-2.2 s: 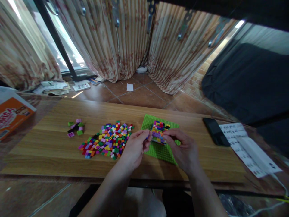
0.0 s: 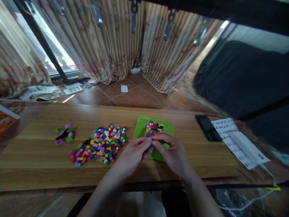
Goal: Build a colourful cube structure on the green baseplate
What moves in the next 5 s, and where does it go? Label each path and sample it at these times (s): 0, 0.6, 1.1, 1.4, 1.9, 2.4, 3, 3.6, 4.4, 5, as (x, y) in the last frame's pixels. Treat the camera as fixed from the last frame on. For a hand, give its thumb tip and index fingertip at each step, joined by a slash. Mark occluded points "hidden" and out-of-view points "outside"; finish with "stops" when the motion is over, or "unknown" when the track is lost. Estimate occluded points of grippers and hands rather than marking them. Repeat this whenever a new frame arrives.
small blue brick: hidden hidden hidden hidden hidden hidden hidden (141, 139) (151, 138) (151, 139)
left hand: (155, 138)/(153, 149) (154, 139)/(149, 149) (142, 132)/(143, 140) (143, 132)/(142, 141) (148, 141)/(152, 148) (152, 145)/(159, 141) (152, 146)/(159, 141) (141, 134)/(146, 135) (147, 137)/(149, 133) (148, 139)/(147, 135)
right hand: (154, 142)/(150, 142) (153, 143)/(150, 141) (160, 140)/(158, 140) (156, 141)/(154, 143) (157, 141)/(156, 143) (158, 140)/(157, 142) (158, 144)/(157, 146) (162, 137)/(159, 137) (154, 140)/(151, 138) (155, 140)/(152, 141)

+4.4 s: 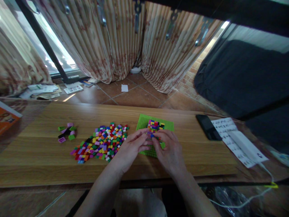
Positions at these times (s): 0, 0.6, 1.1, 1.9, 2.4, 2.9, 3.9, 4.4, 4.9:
left hand: (149, 134)/(151, 131) (149, 137)/(148, 133) (149, 136)/(146, 131) (149, 137)/(147, 132) (149, 135)/(147, 131) (149, 137)/(148, 130) (153, 135)/(149, 132) (155, 132)/(151, 130) (155, 132)/(153, 127)
right hand: (156, 138)/(153, 136) (156, 138)/(153, 139) (157, 138)/(155, 138) (156, 138)/(153, 137) (156, 137)/(154, 137) (156, 138)/(153, 138) (159, 136)/(156, 139) (173, 130)/(170, 127) (160, 133)/(166, 126)

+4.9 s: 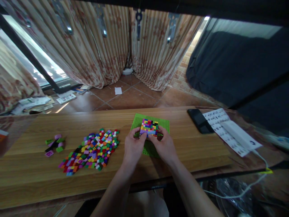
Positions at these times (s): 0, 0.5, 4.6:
left hand: (145, 133)/(143, 129) (145, 133)/(142, 130) outside
right hand: (150, 134)/(156, 126) (150, 133)/(156, 127) outside

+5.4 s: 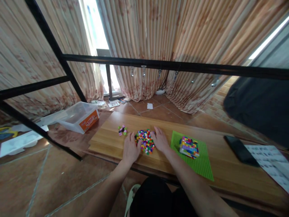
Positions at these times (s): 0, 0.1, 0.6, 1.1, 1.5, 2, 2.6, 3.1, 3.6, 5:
pile of loose multicoloured bricks: (145, 141) (145, 142) (144, 143) (144, 147) (144, 146) (143, 142) stops
small light purple brick: hidden hidden hidden hidden hidden (158, 134) (183, 162) (238, 196) outside (206, 170)
small green brick: hidden hidden hidden hidden hidden hidden (174, 162) (185, 191) (188, 203) hidden
left hand: (140, 140)/(135, 133) (139, 140)/(135, 133) (139, 141)/(137, 133) (137, 140)/(134, 133) (135, 140)/(134, 134) (134, 140)/(131, 135) (180, 166)/(178, 161) (190, 196)/(181, 185) (189, 208)/(188, 196) (207, 172)/(202, 172)
right hand: (152, 133)/(154, 128) (150, 133)/(151, 129) (149, 130)/(146, 128) (135, 131)/(137, 132) (136, 126)/(137, 129) (160, 131)/(156, 135) (184, 161)/(178, 159) (232, 191)/(222, 187) (227, 214)/(214, 197) (203, 170)/(202, 168)

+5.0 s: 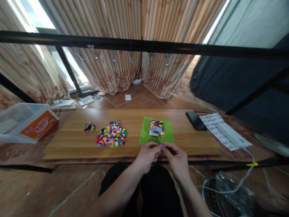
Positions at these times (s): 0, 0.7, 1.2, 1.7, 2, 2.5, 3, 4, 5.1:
small light purple brick: (162, 146) (151, 130) (152, 129) (152, 129) (152, 129) (152, 129) (152, 129) (152, 129) hidden
small pink brick: hidden hidden hidden hidden hidden hidden (147, 141) (154, 137) (150, 128)
left hand: (164, 147)/(162, 148) (151, 136)/(152, 132) (153, 138)/(155, 131) (153, 138)/(155, 133) (153, 138)/(154, 132) (144, 133)/(149, 134) (142, 132)/(150, 131) (154, 138)/(154, 140) (150, 137)/(148, 140)
right hand: (162, 146)/(162, 144) (154, 132)/(152, 131) (155, 132)/(154, 129) (155, 129)/(161, 124) (155, 129)/(159, 125) (159, 128)/(161, 125) (154, 144)/(151, 142) (154, 141)/(152, 140) (152, 131)/(150, 130)

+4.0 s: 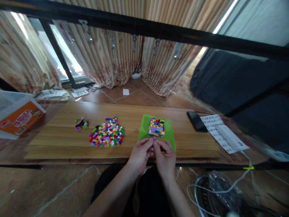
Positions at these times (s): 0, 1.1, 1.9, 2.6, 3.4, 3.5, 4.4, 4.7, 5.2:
green baseplate with colourful brick structure: (157, 130) (157, 130) (157, 130) (156, 130) (147, 135) stops
small green brick: hidden (148, 144) (148, 144) (145, 145) (137, 136) (135, 136) (140, 139) (136, 137) hidden
small pink brick: (154, 139) (150, 128) (150, 128) hidden hidden hidden hidden hidden hidden
left hand: (156, 140)/(155, 142) (150, 138)/(148, 141) (150, 139)/(150, 142) (148, 139)/(146, 142) (139, 130)/(138, 131) (138, 128)/(138, 131) (146, 131)/(144, 134) (141, 129)/(138, 134) (140, 129)/(138, 133)
right hand: (155, 143)/(152, 142) (152, 131)/(149, 130) (152, 131)/(150, 131) (161, 122)/(162, 118) (146, 123)/(142, 120) (143, 124)/(138, 123) (143, 130)/(142, 131) (157, 116)/(156, 117) (147, 122)/(144, 122)

